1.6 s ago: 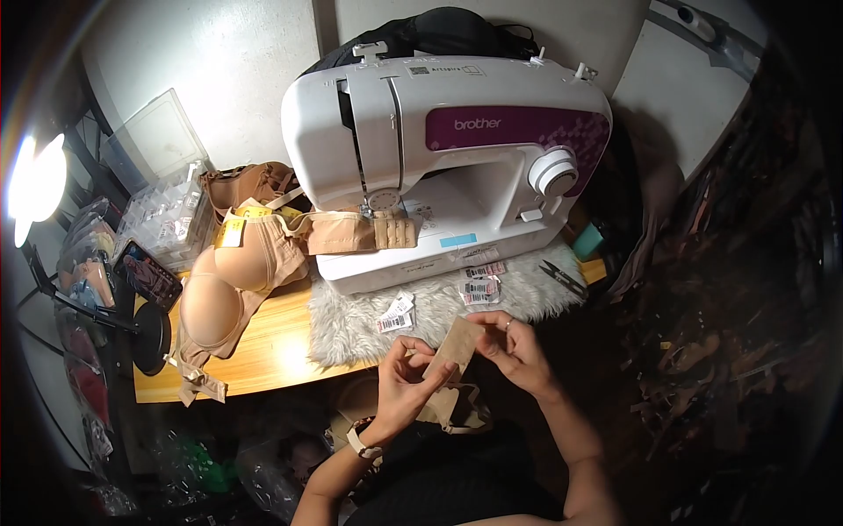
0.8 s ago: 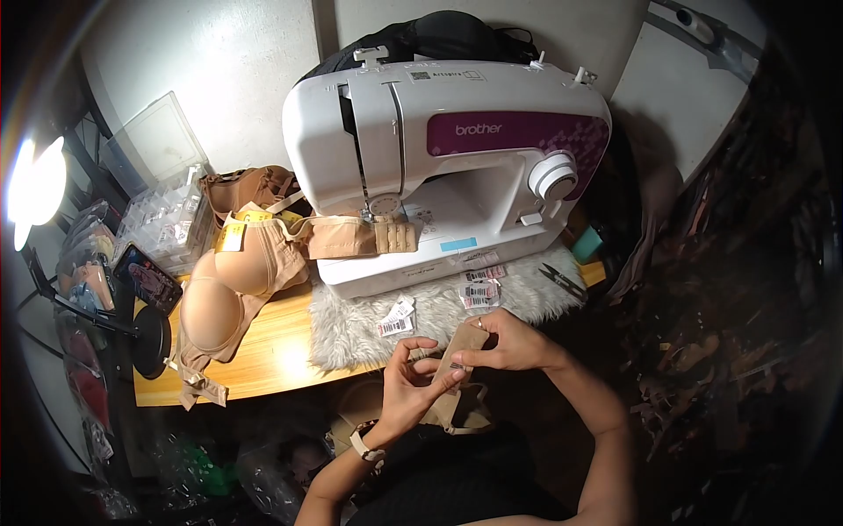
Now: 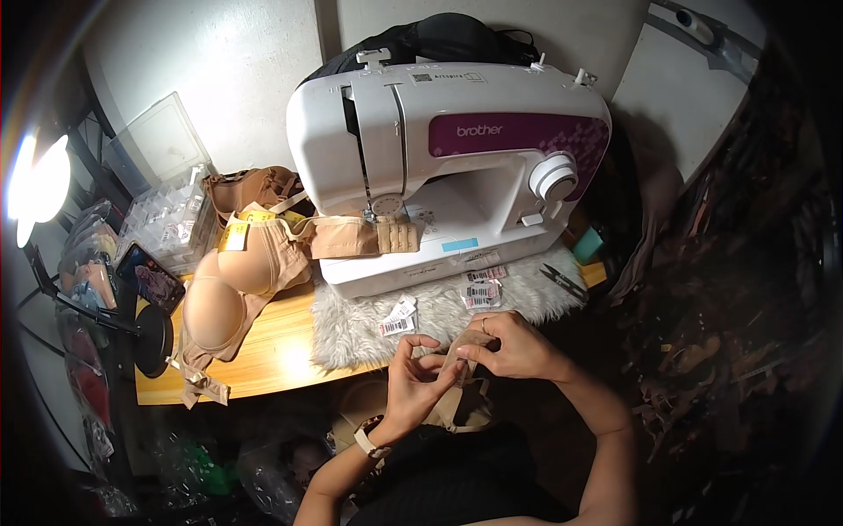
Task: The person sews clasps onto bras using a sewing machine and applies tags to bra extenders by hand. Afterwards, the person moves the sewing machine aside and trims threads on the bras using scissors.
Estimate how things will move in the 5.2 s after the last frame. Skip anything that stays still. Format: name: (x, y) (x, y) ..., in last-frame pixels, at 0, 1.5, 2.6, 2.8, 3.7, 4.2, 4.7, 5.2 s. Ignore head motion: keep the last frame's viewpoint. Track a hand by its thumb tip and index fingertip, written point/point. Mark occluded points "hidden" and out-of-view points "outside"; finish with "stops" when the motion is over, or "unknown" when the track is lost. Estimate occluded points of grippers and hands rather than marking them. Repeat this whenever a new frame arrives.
beige padded bra: (421, 404) (226, 259) (229, 281) stops
left hand: (456, 365)/(435, 343) (234, 309)/(213, 277) (347, 305)/(347, 279) (346, 305)/(345, 275) (342, 303)/(346, 275) (325, 278)/(320, 264) (325, 255)/(321, 243) (325, 252)/(321, 241)
right hand: (463, 352)/(466, 344) (391, 242)/(382, 225) (394, 268)/(380, 244) (396, 266)/(383, 244) (402, 256)/(384, 239) (395, 255)/(384, 239) (398, 250)/(389, 240) (395, 245)/(390, 236)

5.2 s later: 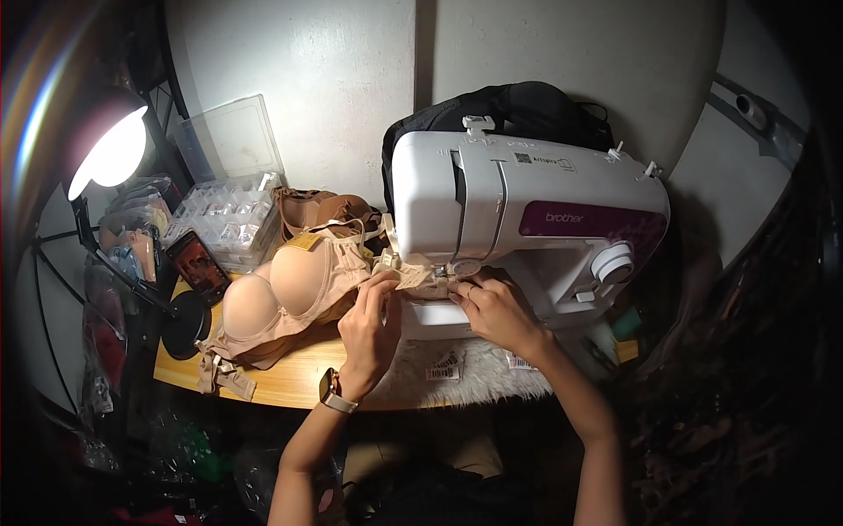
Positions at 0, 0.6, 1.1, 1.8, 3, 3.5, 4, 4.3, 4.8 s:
left hand: (394, 293)/(393, 283) (398, 294)/(398, 284) (401, 289)/(400, 282) (411, 323)/(416, 302) (425, 311)/(432, 286) (414, 315)/(435, 280) (409, 305)/(422, 280) (404, 303)/(413, 278) (400, 299)/(410, 271)

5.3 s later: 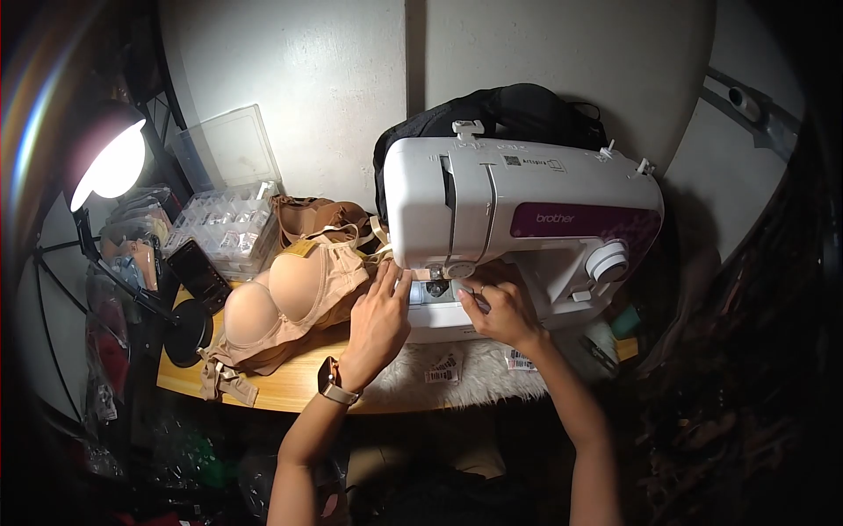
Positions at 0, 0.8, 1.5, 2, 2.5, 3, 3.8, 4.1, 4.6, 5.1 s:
black thread snips: (598, 354) (598, 354) (598, 354) (598, 354) (598, 354) (598, 354) (596, 347) (589, 356) (438, 295) hidden
left hand: (393, 308)/(405, 271) (396, 302)/(403, 267) (397, 299)/(401, 268) (397, 299)/(400, 263) (398, 299)/(401, 267) (399, 297)/(401, 268) (379, 217)/(379, 210) (402, 241)/(395, 227) (426, 243)/(390, 205) (421, 226)/(401, 196)
right hand: (464, 298)/(463, 287) (460, 295)/(460, 281) (634, 269)/(632, 254) (620, 266)/(611, 258) (618, 267)/(611, 257) (618, 266)/(612, 256) (598, 350)/(600, 342) (597, 362)/(602, 349) (499, 289)/(504, 280) (509, 244)/(508, 235)

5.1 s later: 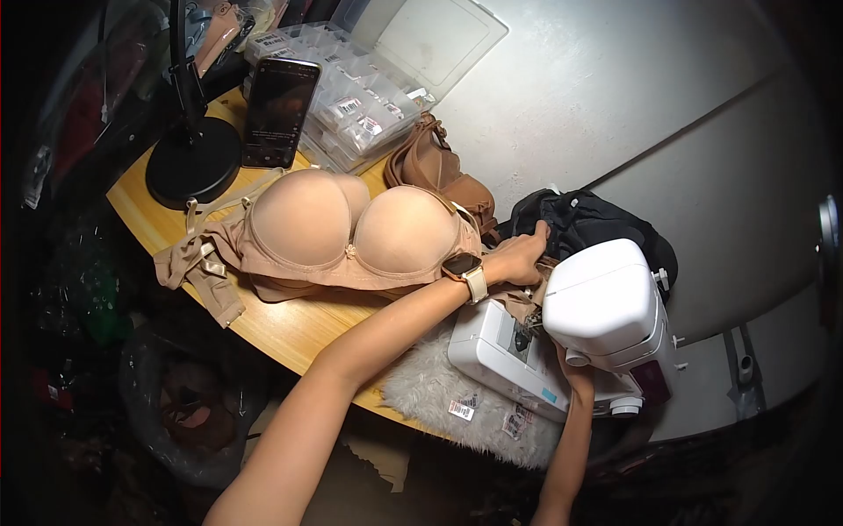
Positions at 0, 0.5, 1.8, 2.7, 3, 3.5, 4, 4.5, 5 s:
beige padded bra: (353, 239) (354, 242) (500, 362) (335, 253) (246, 292) (254, 284) (236, 291) (234, 307) (238, 298)
beige padded bra: hidden hidden hidden (432, 272) (361, 313) (331, 264) (316, 274) (309, 284) (314, 276)
black thread snips: hidden hidden (484, 416) (526, 421) (502, 257) (478, 267) (447, 455) (320, 486) (313, 480)
dark gray bra: hidden hidden hidden (538, 252) (470, 254) (440, 255) (466, 302) stops
beige bra with wide band: hidden hidden (600, 411) outside stops
left hand: (535, 276)/(537, 235) (535, 277)/(543, 230) (500, 333)/(583, 235) (510, 206)/(506, 174) (348, 325)/(363, 257) (245, 391)/(317, 319) (276, 435)/(267, 390) (290, 459)/(295, 437) (292, 452)/(286, 433)
right hand: (572, 340)/(568, 327) (563, 329)/(573, 316) (487, 424)/(484, 400) (510, 418)/(520, 428) (510, 273)/(530, 264) (443, 287)/(467, 277) (444, 464)/(475, 430) (353, 498)/(340, 486) (342, 497)/(323, 479)

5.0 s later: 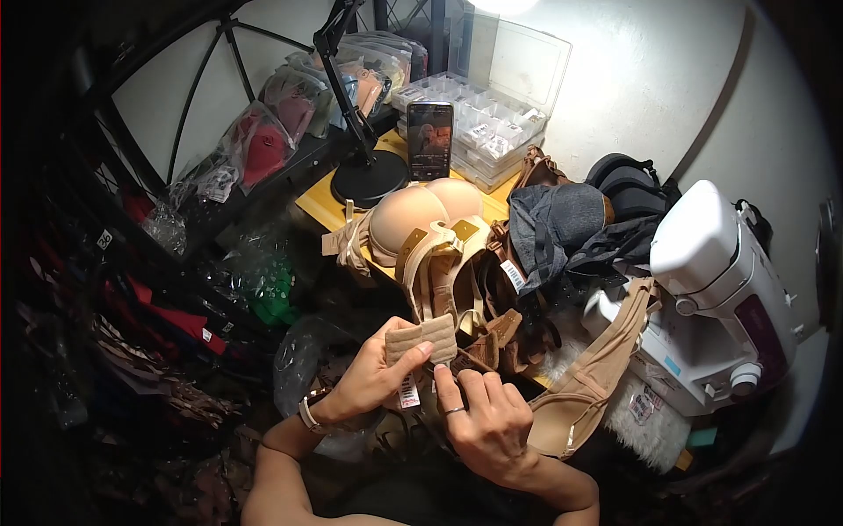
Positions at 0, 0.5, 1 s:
black thread snips: (436, 372) (484, 375) (466, 402)
left hand: (427, 349)/(427, 339) (426, 354)/(436, 343) (427, 436)/(444, 422)
right hand: (455, 398)/(445, 367) (502, 397)/(511, 373) (492, 421)/(485, 396)

